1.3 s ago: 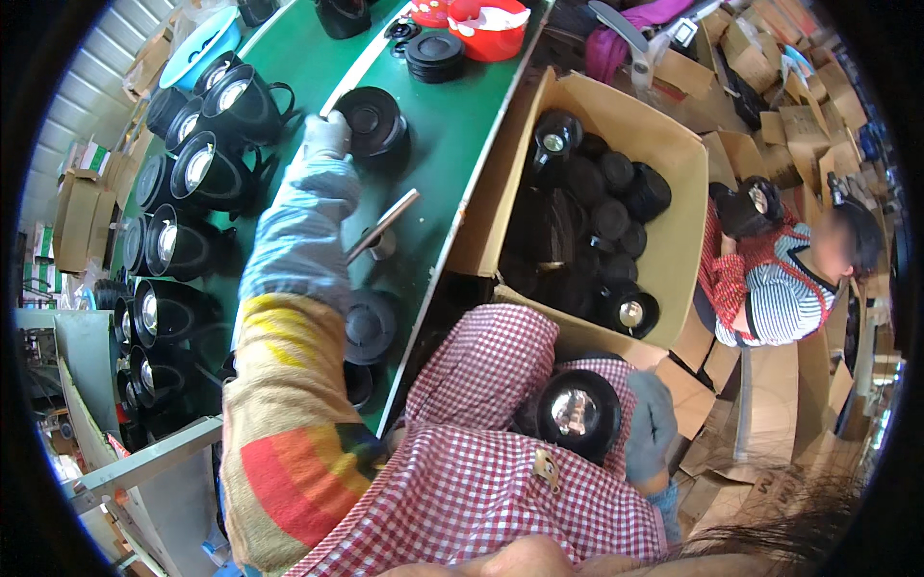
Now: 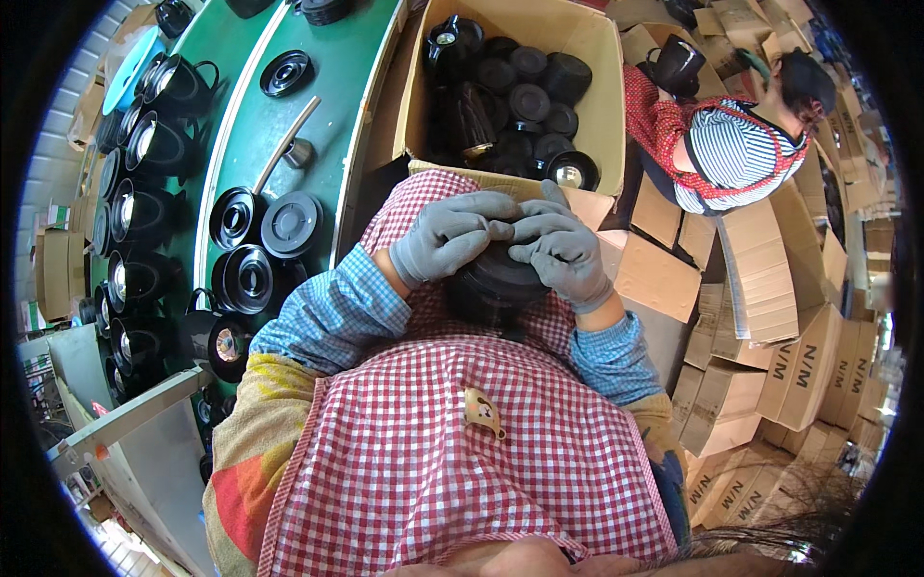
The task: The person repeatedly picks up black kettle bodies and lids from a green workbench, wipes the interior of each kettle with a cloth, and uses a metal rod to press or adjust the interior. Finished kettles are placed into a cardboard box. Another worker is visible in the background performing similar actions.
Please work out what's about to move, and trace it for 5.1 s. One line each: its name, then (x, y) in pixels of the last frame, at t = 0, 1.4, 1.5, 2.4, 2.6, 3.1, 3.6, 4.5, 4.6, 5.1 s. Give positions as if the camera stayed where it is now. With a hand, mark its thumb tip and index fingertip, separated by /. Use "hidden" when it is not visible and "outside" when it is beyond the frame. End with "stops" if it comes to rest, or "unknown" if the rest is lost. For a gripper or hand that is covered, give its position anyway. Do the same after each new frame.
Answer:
black kettle body: (491, 290) (515, 290) (499, 295) (501, 265) (468, 304) (482, 279) (480, 283) (499, 269) (502, 268) (512, 261)
round black lid: (501, 267) (516, 256) (502, 251) (505, 249) (504, 248) (501, 246) (501, 253) (509, 255) (514, 250) (534, 215)
left hand: (483, 236)/(509, 234) (500, 265)/(495, 171) (500, 267)/(500, 181) (554, 219)/(550, 210) (556, 232)/(549, 218) (528, 237)/(537, 230) (532, 241)/(537, 228) (535, 248)/(515, 236) (536, 234)/(520, 224) (395, 172)/(406, 166)
right hand: (525, 255)/(522, 258) (523, 274)/(507, 225) (511, 292)/(504, 230) (479, 304)/(443, 267) (456, 318)/(416, 284) (505, 328)/(470, 321) (483, 299)/(448, 266) (445, 330)/(405, 293) (449, 316)/(413, 274) (537, 289)/(553, 223)

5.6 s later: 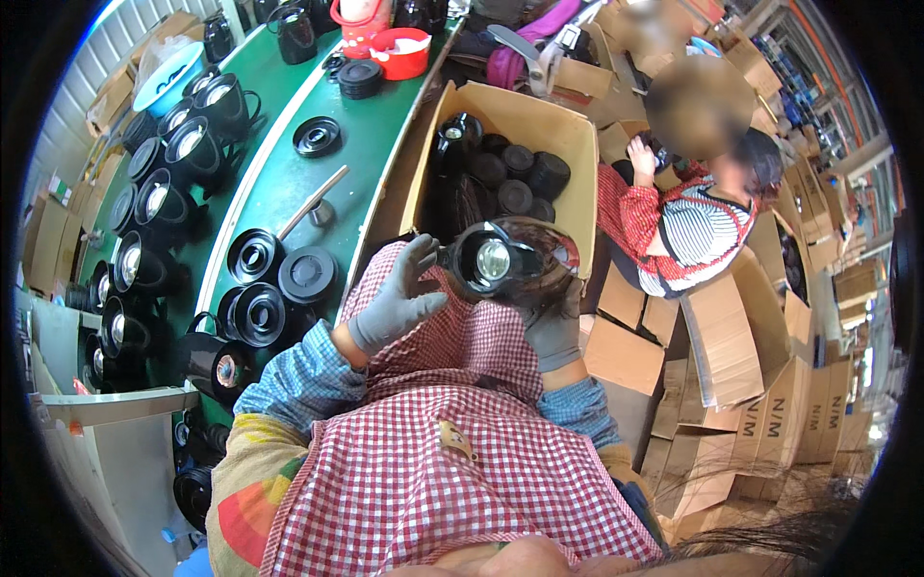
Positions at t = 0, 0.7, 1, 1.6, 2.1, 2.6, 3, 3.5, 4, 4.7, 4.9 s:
black kettle body: (508, 263) (439, 171) (298, 56) (274, 53) (282, 56) stops
black kettle body: (227, 108) (227, 108) (227, 108) (227, 108) (225, 102) (341, 79) (485, 304) (487, 343) (494, 334) stops
round black lid: (308, 274) (308, 274) (308, 274) (308, 274) (308, 274) (308, 274) (308, 274) (308, 274) (308, 274) (327, 225) (425, 230)
left hand: (441, 300)/(431, 236) (374, 180)/(389, 173) (290, 71)/(289, 69) (273, 67)/(265, 68) (224, 104)/(226, 96) (305, 124)/(306, 103) (429, 286)/(446, 285) (457, 313)/(495, 306) (273, 175)/(273, 164) (323, 262)/(324, 236) (383, 230)/(403, 216)
right hand: (579, 280)/(547, 257) (529, 253)/(512, 247) (523, 271)/(514, 267) (516, 293)/(515, 287) (515, 299)/(513, 291) (512, 286)/(511, 264) (539, 280)/(520, 249) (528, 335)/(534, 310) (513, 337)/(515, 309) (560, 293)/(554, 274) (539, 276)/(532, 244)

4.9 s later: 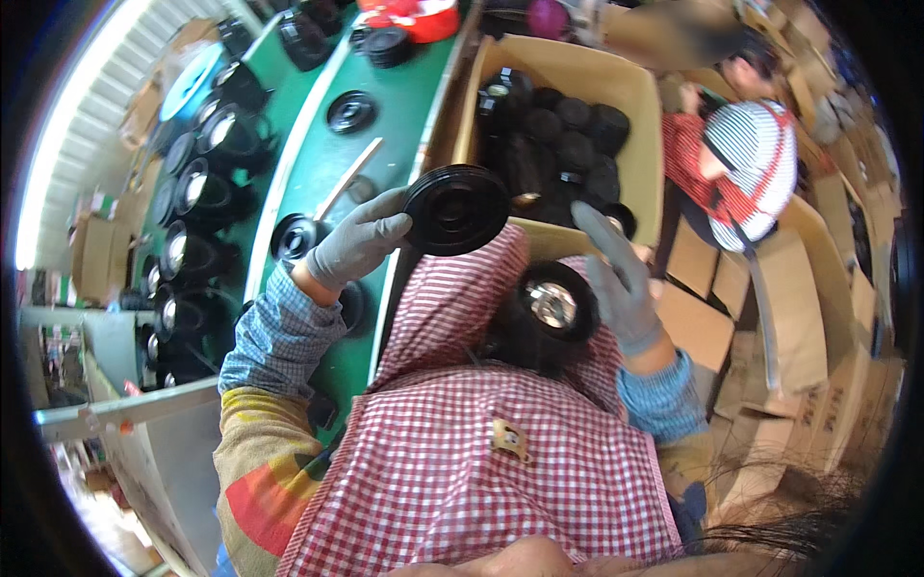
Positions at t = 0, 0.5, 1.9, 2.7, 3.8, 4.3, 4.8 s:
black kettle body: (544, 314) (544, 314) (541, 333) (562, 333) (503, 333) (496, 328) (520, 297)
round black lid: (455, 209) (570, 280) (557, 296) (575, 305) hidden hidden (549, 293)
left hand: (404, 216)/(433, 193) (548, 238)/(573, 249) (555, 295)/(554, 218) (549, 304)/(557, 235) (559, 297)/(560, 292) (586, 290)/(567, 284) (328, 215)/(317, 204)
right hand: (591, 257)/(584, 218) (613, 287)/(583, 270) (580, 339)/(559, 294) (580, 339)/(573, 288) (512, 354)/(485, 303) (500, 351)/(475, 307) (633, 256)/(635, 225)

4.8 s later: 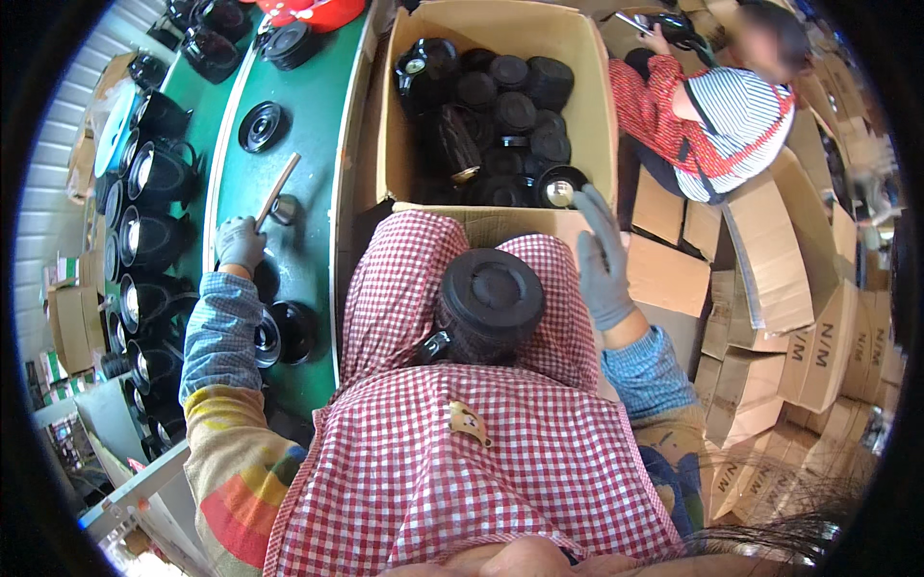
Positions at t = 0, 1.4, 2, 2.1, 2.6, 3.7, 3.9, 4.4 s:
black kettle body: (485, 320) (485, 320) (485, 320) (485, 320) (485, 320) (440, 273) (260, 208) (203, 78)
round black lid: (492, 290) (492, 290) (465, 263) (468, 267) (467, 263) hidden hidden hidden
metal rod tool with socket: (277, 198) (505, 274) (488, 241) (491, 243) (496, 246) (539, 144) (366, 169) (311, 194)
left hand: (267, 232)/(256, 222) (488, 254)/(469, 257) (551, 344)/(569, 323) (575, 342)/(581, 321) (567, 351)/(554, 331) (381, 319)/(382, 300) (214, 264)/(217, 254) (186, 104)/(185, 103)
right hand: (582, 234)/(581, 198) (531, 311)/(498, 250) (598, 202)/(494, 182) (600, 186)/(487, 188) (488, 192)/(482, 233) (558, 164)/(550, 170) (396, 166)/(406, 166) (326, 143)/(333, 120)

